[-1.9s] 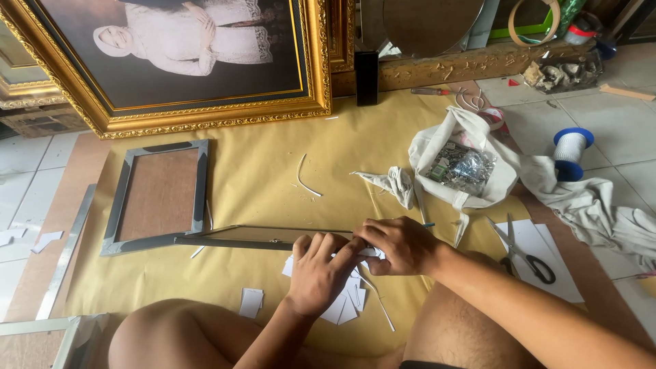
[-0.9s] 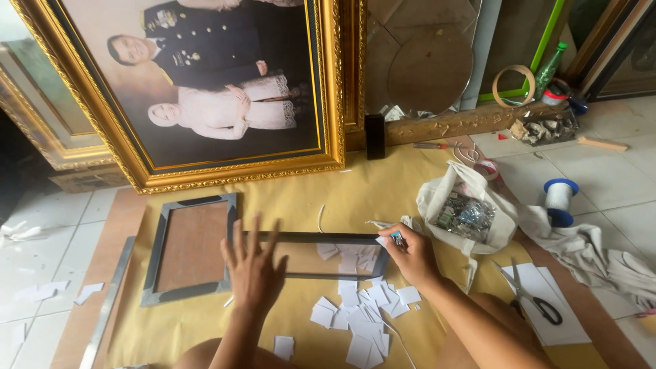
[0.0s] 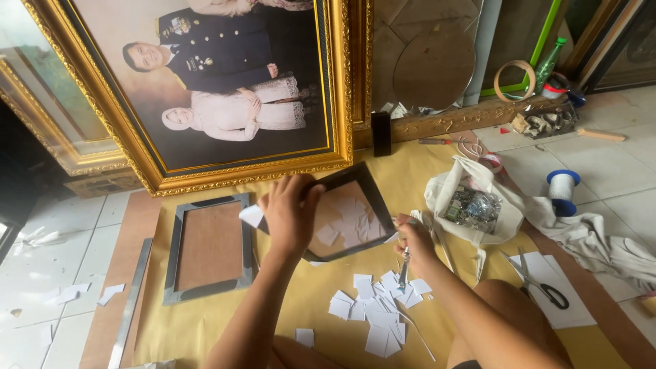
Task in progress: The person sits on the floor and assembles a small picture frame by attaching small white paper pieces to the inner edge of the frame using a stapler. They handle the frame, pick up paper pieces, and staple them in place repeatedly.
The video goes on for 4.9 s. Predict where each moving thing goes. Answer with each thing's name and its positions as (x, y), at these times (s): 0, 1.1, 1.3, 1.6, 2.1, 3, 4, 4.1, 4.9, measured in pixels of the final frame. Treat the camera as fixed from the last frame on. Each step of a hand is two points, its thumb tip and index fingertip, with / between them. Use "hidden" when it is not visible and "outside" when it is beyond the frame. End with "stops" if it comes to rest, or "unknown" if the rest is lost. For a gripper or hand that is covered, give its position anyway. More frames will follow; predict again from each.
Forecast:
black picture frame with white paper corners: (330, 218) (316, 227) (318, 225) (317, 231) (318, 226) (315, 224) stops
metal stapler with blue tip: (405, 260) (360, 287) (385, 254) (397, 225) (385, 213) (389, 217) (381, 216) (382, 215) (370, 189)
small white paper piece: hidden hidden (366, 250) (381, 194) (367, 189) (379, 185) (363, 183) (365, 182) (358, 177)
left hand: (324, 188)/(314, 187) (325, 198)/(317, 200) (324, 196)/(317, 199) (342, 215)/(338, 196) (350, 175)/(344, 192) (334, 187)/(341, 177) (337, 204)/(331, 195) (340, 205)/(331, 196) (343, 205)/(331, 195)
right hand: (397, 224)/(398, 219) (355, 305)/(357, 295) (370, 256)/(374, 251) (385, 200)/(385, 192) (368, 199)/(372, 194) (377, 193)/(379, 191) (362, 189)/(365, 197) stops

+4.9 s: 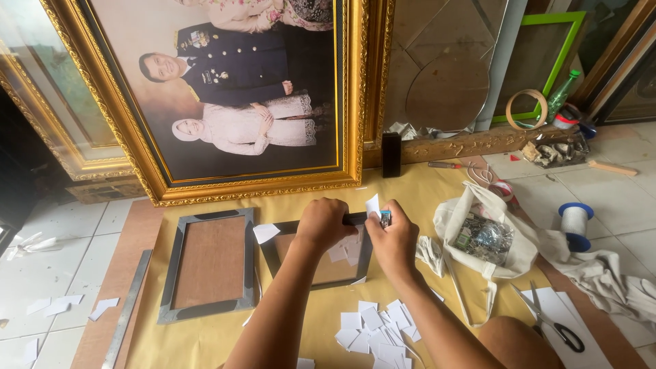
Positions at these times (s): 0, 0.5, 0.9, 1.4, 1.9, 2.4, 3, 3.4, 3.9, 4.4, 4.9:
metal stapler with blue tip: (385, 219) (392, 240) (397, 270) (391, 218) (375, 220) (376, 211) (383, 210) (411, 239) (402, 250) (401, 240) (397, 247)
small white paper piece: (265, 233) (266, 231) (265, 230) (269, 253) (270, 252) (270, 252) (269, 251) (267, 254) (266, 237) (265, 234) (266, 229)
small white paper piece: (373, 206) (384, 207) (374, 208) (370, 202) (361, 206) (362, 201) (369, 200) (409, 201) (383, 216) (370, 217) (374, 217)
left hand: (354, 232)/(342, 220) (353, 231)/(343, 219) (352, 225)/(344, 221) (345, 232)/(334, 228) (345, 232)/(335, 227) (345, 231)/(334, 226) (345, 231)/(334, 226) (345, 237)/(335, 230) (359, 232)/(347, 223) (366, 236)/(360, 216) (366, 215)/(361, 218)
right hand: (376, 215)/(383, 223) (382, 217)/(384, 219) (382, 207)/(380, 214) (370, 207)/(374, 213) (362, 211)/(370, 218) (361, 205)/(373, 212) (369, 204)/(379, 211) (405, 205)/(407, 212) (388, 227)/(392, 212) (376, 223)/(390, 214) (375, 225)/(386, 219)

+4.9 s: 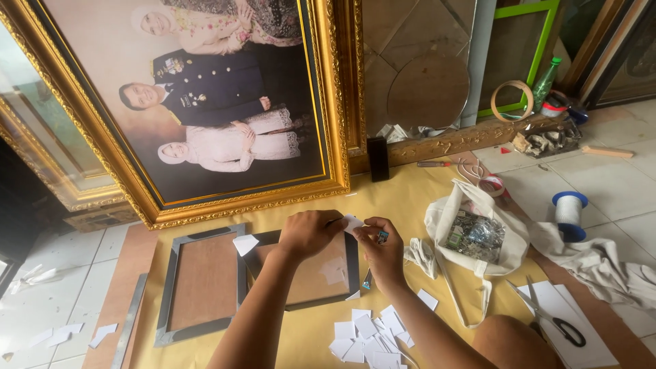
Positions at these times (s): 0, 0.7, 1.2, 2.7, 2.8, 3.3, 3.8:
black picture frame with white paper corners: (305, 269) (308, 268) (307, 267) (304, 286) (303, 294) (307, 342) (315, 362)
metal stapler with blue tip: (377, 251) (381, 249) (362, 265) (406, 283) (410, 285) (403, 305) (379, 340)
small white paper piece: (245, 244) (246, 245) (246, 245) (247, 275) (248, 287) (249, 366) outside
small white paper piece: (353, 223) (353, 223) (352, 224) (362, 251) (367, 263) hidden hidden
left hand: (343, 222)/(341, 225) (351, 229)/(342, 225) (353, 227)/(341, 231) (364, 257)/(362, 249) (368, 269)/(365, 260) (379, 331)/(378, 334) outside/(383, 365)
right hand: (354, 231)/(365, 224) (359, 235)/(374, 231) (354, 251)/(362, 229) (385, 254)/(389, 248) (389, 253)/(384, 244) (408, 307)/(413, 316) outside/(382, 332)

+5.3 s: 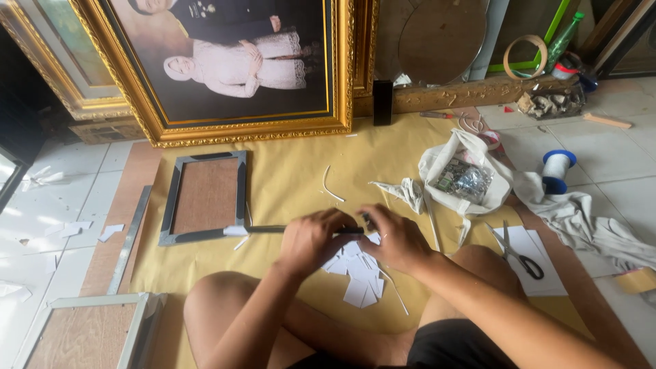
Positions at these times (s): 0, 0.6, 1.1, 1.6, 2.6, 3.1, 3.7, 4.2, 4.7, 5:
black picture frame with white paper corners: (287, 230) (301, 195) (301, 199) (301, 201) (301, 192) (290, 198) (282, 234) (284, 242) (284, 235) (285, 212)
metal stapler with blue tip: (367, 220) (379, 177) (388, 178) (391, 182) (367, 172) (393, 206) (349, 231) (343, 248) (344, 238) (360, 200)
small white paper piece: (235, 231) (244, 166) (243, 167) (242, 168) (247, 158) (239, 177) (225, 235) (224, 246) (226, 233) (233, 198)
small white paper piece: (373, 238) (353, 176) (352, 178) (350, 178) (349, 171) (351, 189) (356, 249) (352, 261) (348, 247) (345, 213)
left hand: (351, 238)/(351, 229) (347, 173)/(345, 171) (348, 174)/(346, 175) (344, 175)/(345, 175) (351, 168)/(349, 157) (348, 186)/(347, 179) (327, 243)/(338, 241) (328, 253)/(338, 251) (343, 247)/(333, 243) (341, 211)/(337, 204)
right hand: (359, 235)/(357, 213) (359, 183)/(358, 173) (362, 172)/(359, 168) (355, 175)/(358, 174) (355, 168)/(353, 160) (373, 178)/(373, 167) (351, 261)/(342, 225) (350, 264)/(342, 246) (347, 253)/(345, 240) (357, 219)/(349, 192)

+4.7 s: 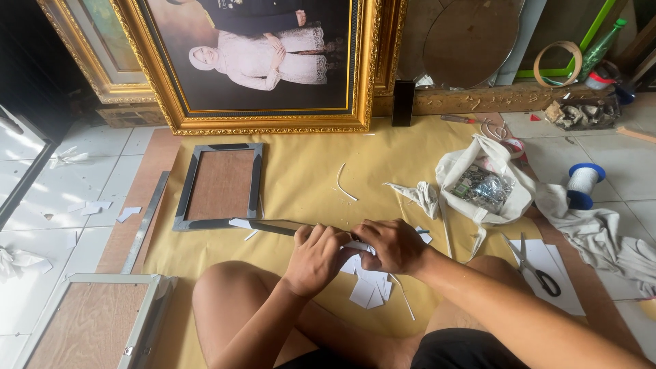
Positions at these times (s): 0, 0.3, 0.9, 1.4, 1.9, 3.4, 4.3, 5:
black picture frame with white paper corners: (297, 230) (299, 203) (312, 191) (286, 161) (69, 279) (50, 367) (136, 279) (136, 279)
metal stapler with blue tip: (357, 238) (376, 204) (413, 240) stops
small white paper piece: (240, 223) (249, 193) (269, 169) (258, 99) (81, 190) (74, 278) stops
small white paper piece: (361, 247) (360, 215) (372, 185) (354, 110) (182, 185) (163, 281) (152, 283) (152, 283)
left hand: (355, 247)/(346, 241) (355, 210)/(352, 202) (286, 184)/(280, 153) (207, 223)/(182, 217) (59, 365)/(62, 355) outside (211, 230)/(224, 234) (222, 216)/(219, 227)
right hand: (359, 253)/(358, 239) (371, 219)/(365, 191) (346, 216)/(353, 207) (327, 167)/(330, 167) (154, 265)/(158, 255) (141, 301)/(131, 306) (250, 212)/(257, 204) (240, 205)/(251, 212)

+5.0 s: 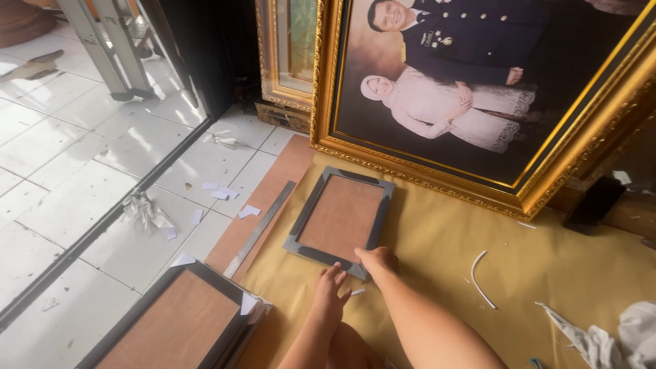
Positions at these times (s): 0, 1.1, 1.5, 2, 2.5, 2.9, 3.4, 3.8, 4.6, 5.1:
black picture frame with grey film-covered corners: (341, 219) (489, 307) (499, 317) (494, 317) (486, 328) stops
translucent plastic film strip: hidden (438, 292) (451, 299) (449, 303) (468, 307) (519, 339) (484, 333) (485, 355) (459, 308) (422, 283)
translucent plastic film strip: hidden (542, 326) (549, 335) (547, 331) (521, 314) (509, 328) (502, 323) (511, 345) (469, 270) (433, 268)
left hand: (339, 264)/(328, 267) (431, 329)/(432, 336) (425, 336)/(421, 346) (444, 324)/(439, 336) (483, 347)/(490, 335) (490, 365)/outside (446, 346)/(447, 348) outside (465, 329)/(452, 321) (446, 315)/(434, 313)
right hand: (359, 255)/(365, 265) outside/(548, 367) outside outside/(547, 360) (505, 362)/(509, 327) outside/(477, 347) outside (505, 368)/(506, 361) (520, 295)/(515, 284) (511, 286)/(508, 266)

